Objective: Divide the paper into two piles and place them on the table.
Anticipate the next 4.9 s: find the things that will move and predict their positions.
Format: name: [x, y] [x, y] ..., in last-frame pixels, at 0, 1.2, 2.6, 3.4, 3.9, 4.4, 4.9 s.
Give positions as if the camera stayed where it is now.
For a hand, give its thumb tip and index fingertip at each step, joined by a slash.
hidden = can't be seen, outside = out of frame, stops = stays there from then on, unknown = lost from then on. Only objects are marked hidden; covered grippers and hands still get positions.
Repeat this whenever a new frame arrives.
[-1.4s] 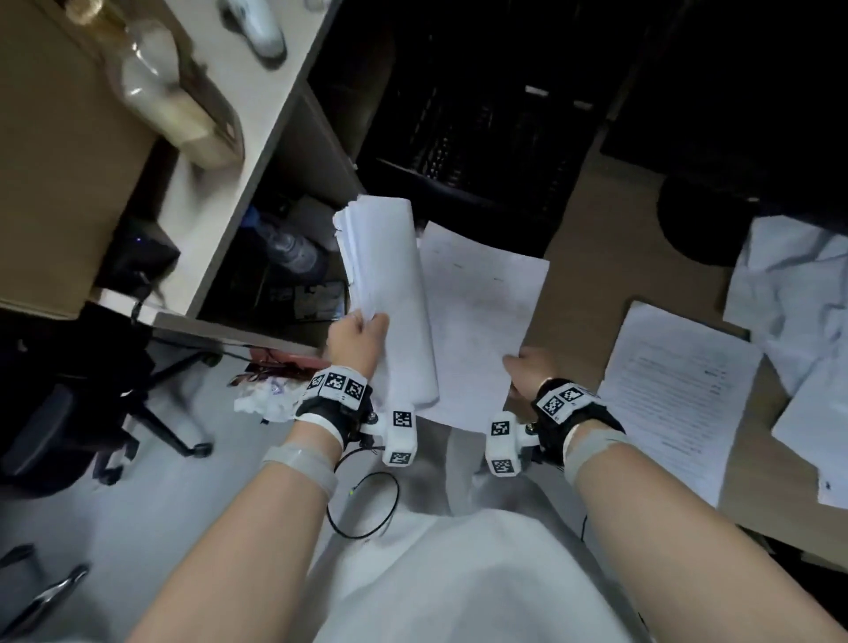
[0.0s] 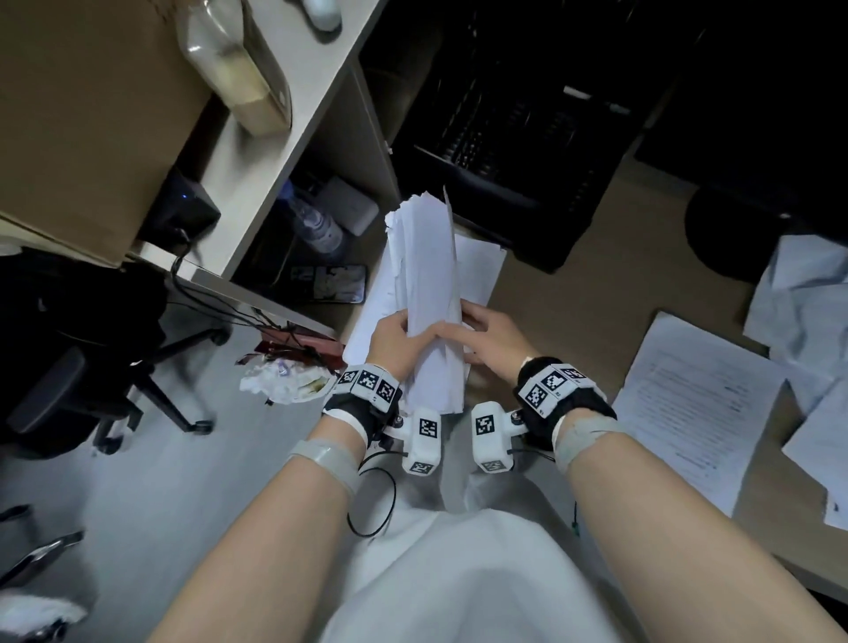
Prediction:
curled bundle of white papers: [429, 298] [359, 273] [548, 297] [511, 272] [584, 275] [694, 308] [567, 338]
sheet with printed lined form: hidden [447, 300] [412, 298] stops
worn sheet with small pictures: hidden hidden hidden [573, 295] [642, 313] [630, 326] [617, 339]
left hand: [445, 324]/[434, 318] [353, 300]/[357, 311] [521, 321]/[517, 343] [496, 281]/[500, 290] [558, 281]/[552, 296] [656, 325]/[646, 332] [556, 359]/[516, 379]
right hand: [438, 328]/[444, 304] [480, 328]/[476, 334] [615, 343]/[608, 341] [585, 327]/[591, 337] [685, 335]/[657, 341] [771, 384]/[752, 383] [675, 358]/[660, 365]

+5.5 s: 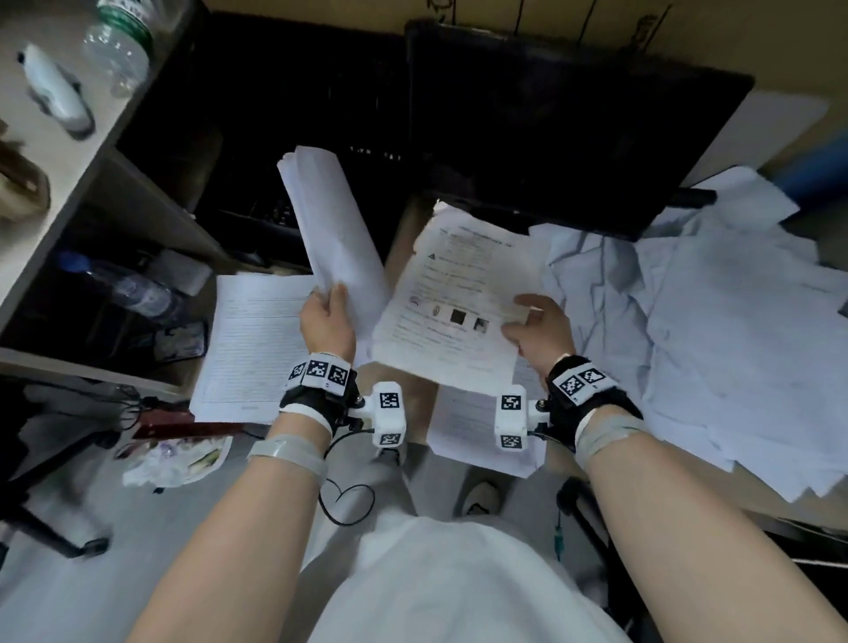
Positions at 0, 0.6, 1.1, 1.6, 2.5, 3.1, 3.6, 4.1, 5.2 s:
curled bundle of white papers: [334, 245] [363, 313] [369, 296] [356, 309] [288, 288] [273, 277] [273, 273] [263, 274] [269, 296]
worn sheet with small pictures: [457, 300] [490, 384] [497, 364] stops
left hand: [338, 285]/[347, 303] [344, 339]/[347, 347] [359, 326]/[366, 341] [338, 333]/[355, 336] [280, 294]/[292, 308] [250, 271]/[274, 291] [265, 276]/[281, 300] [266, 290]/[274, 304] [267, 317]/[272, 322]
right hand: [506, 331]/[514, 304] [534, 409]/[547, 391] [425, 336]/[438, 319] [362, 330]/[369, 320] [274, 317]/[318, 274] [297, 304]/[315, 279] [300, 296]/[314, 267] [276, 289]/[289, 283] [389, 354]/[391, 365]

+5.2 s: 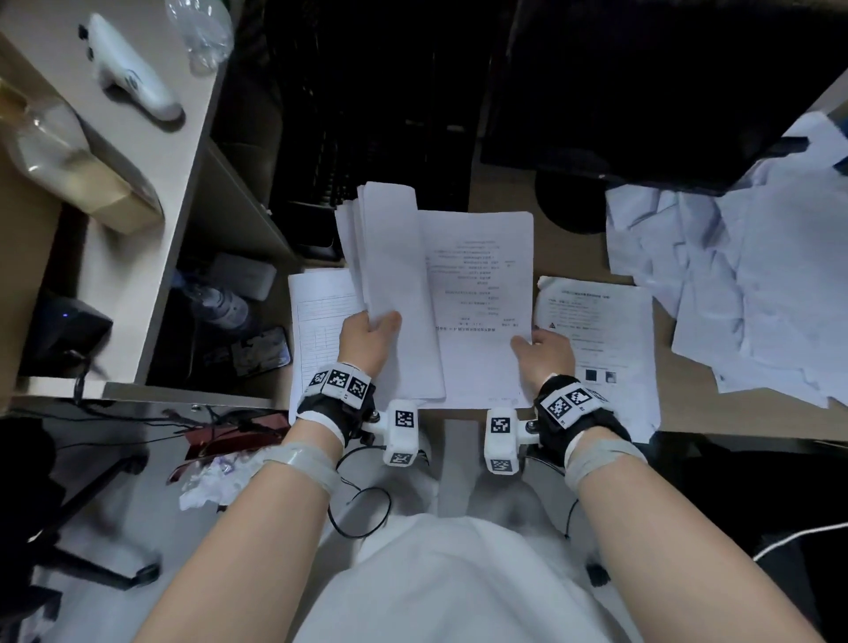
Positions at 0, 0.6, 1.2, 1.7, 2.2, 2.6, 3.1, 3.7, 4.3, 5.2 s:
curled bundle of white papers: [395, 292] [487, 298] [530, 295] [498, 304] [448, 313] [421, 307] [445, 308] [374, 311] [366, 327] [384, 310]
sheet with short text and red marks: [480, 305] [565, 339] [594, 341] stops
blank white sheet: hidden hidden hidden hidden hidden [492, 294] [521, 304] [427, 294] [471, 345] [481, 314]
left hand: [398, 315]/[399, 319] [488, 323]/[483, 329] [548, 286]/[516, 310] [506, 307]/[516, 320] [463, 331]/[464, 328] [426, 335]/[429, 338] [437, 333]/[443, 335] [392, 334]/[388, 346] [363, 363]/[367, 372] [379, 325]/[391, 341]
right hand: [517, 339]/[516, 350] [628, 377]/[626, 375] [580, 326]/[574, 307] [511, 337]/[517, 308] [468, 353]/[478, 319] [499, 338]/[495, 336] [544, 340]/[563, 351] [460, 321]/[458, 325] [516, 373]/[523, 373] [391, 358]/[396, 324]

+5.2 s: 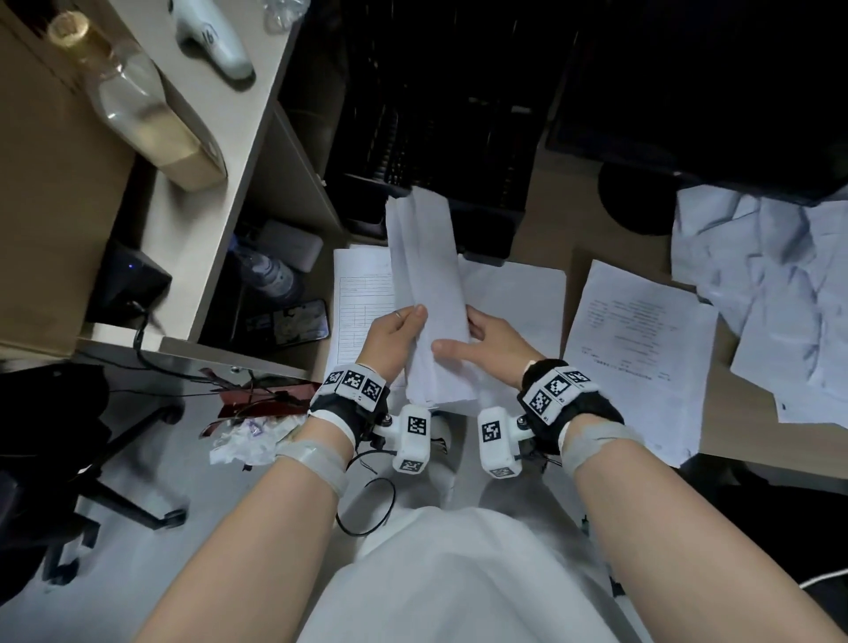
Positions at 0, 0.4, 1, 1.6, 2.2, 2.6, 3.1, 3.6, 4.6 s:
curled bundle of white papers: [431, 294] [439, 295] [436, 297] [364, 321] [521, 307] [578, 311] [580, 299] [499, 319] [579, 321]
sheet with printed list text: hidden hidden [506, 304] [437, 314] [588, 333] [630, 360] [647, 324] [647, 324] hidden
sheet with dense paragraphs: hidden hidden hidden hidden hidden hidden [584, 270] [528, 308] [636, 360]
left hand: [424, 309]/[435, 327] [444, 322]/[448, 321] [436, 330]/[428, 342] [364, 354]/[367, 364] [509, 337]/[508, 349] [579, 338]/[566, 357] [573, 321]/[584, 348] [483, 342]/[490, 367] [574, 343]/[573, 355]
right hand: [434, 345]/[441, 310] [442, 350]/[446, 316] [521, 336]/[516, 352] [465, 345]/[481, 357] [630, 376]/[637, 392] [692, 401]/[689, 399] [626, 319]/[616, 309] [578, 343]/[572, 353] [683, 381]/[713, 376]

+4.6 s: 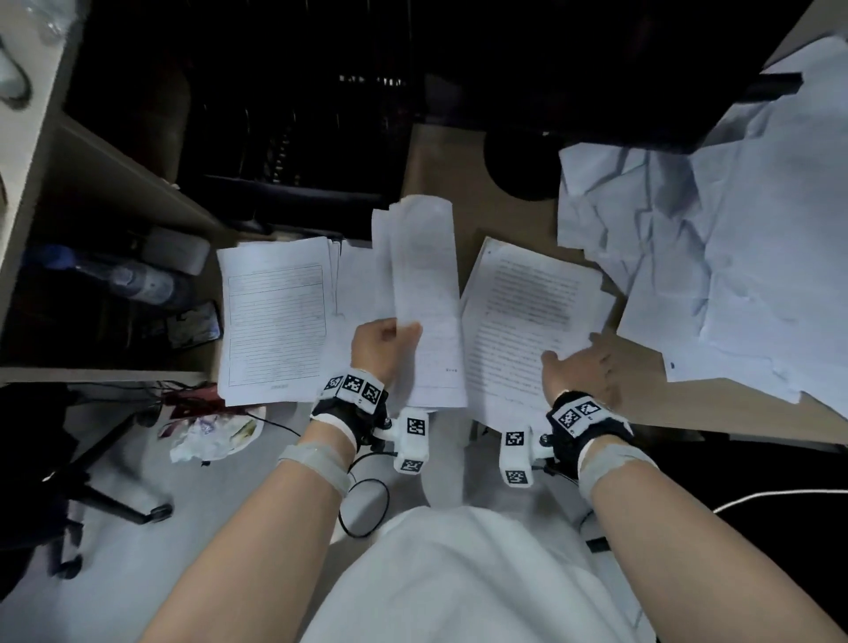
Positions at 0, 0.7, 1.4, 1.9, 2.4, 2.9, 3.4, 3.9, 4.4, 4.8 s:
curled bundle of white papers: [421, 302] [385, 307] [296, 287] [294, 275] [297, 286] [281, 293] [266, 280] [281, 288] [242, 295] [194, 300]
left hand: [418, 325]/[419, 337] [388, 334]/[378, 333] [279, 316]/[285, 310] [283, 290]/[307, 312] [293, 297]/[307, 328] [277, 313]/[294, 341] [279, 317]/[282, 308] [296, 323]/[296, 317] [251, 336]/[248, 340] [211, 331]/[209, 332]
right hand: [550, 351]/[587, 342] [435, 323]/[432, 331] [357, 308]/[349, 307] [305, 334]/[321, 334] [304, 348]/[322, 334] [287, 353]/[324, 328] [303, 317]/[303, 321] [311, 328]/[315, 324] [344, 299]/[346, 296] [330, 289]/[338, 281]

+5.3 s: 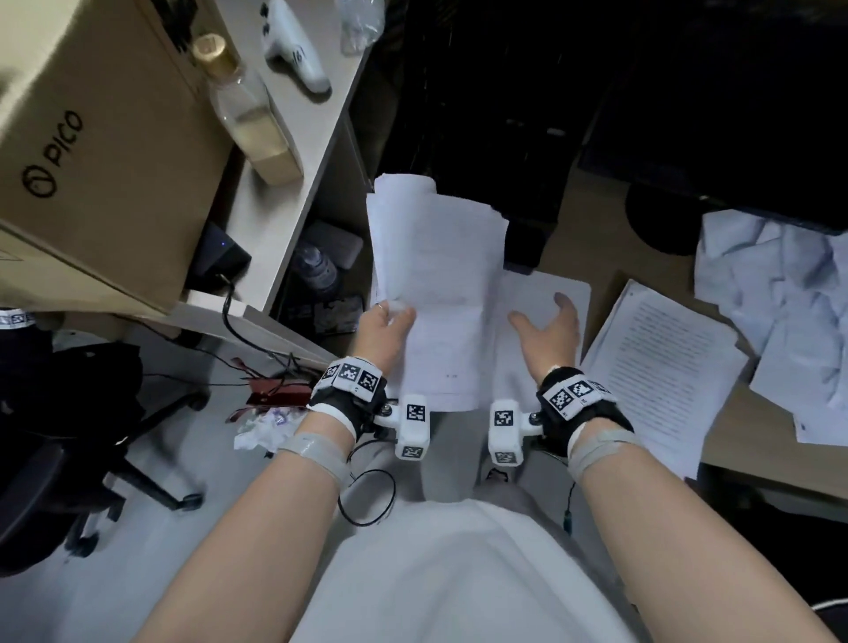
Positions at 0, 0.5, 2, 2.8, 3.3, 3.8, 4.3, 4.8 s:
curled bundle of white papers: [398, 285] [370, 278] [408, 290] [438, 304] [371, 301] [398, 285] [474, 299] [464, 299]
sheet with sparse print: [457, 302] [475, 322] [458, 272] hidden hidden hidden hidden hidden
sheet with printed table: hidden hidden hidden [526, 305] [434, 308] [438, 286] stops
left hand: [413, 310]/[414, 318] [371, 315]/[374, 324] [409, 312]/[399, 336] [434, 324]/[437, 331] [361, 321]/[352, 341] [408, 315]/[392, 327] [462, 311]/[476, 335] [456, 324]/[460, 330]
right hand: [513, 312]/[550, 296] [513, 340]/[523, 350] [446, 321]/[454, 301] [533, 327]/[522, 340] [459, 348]/[463, 354] [433, 312]/[453, 295] [475, 347]/[489, 301] [546, 338]/[536, 347]

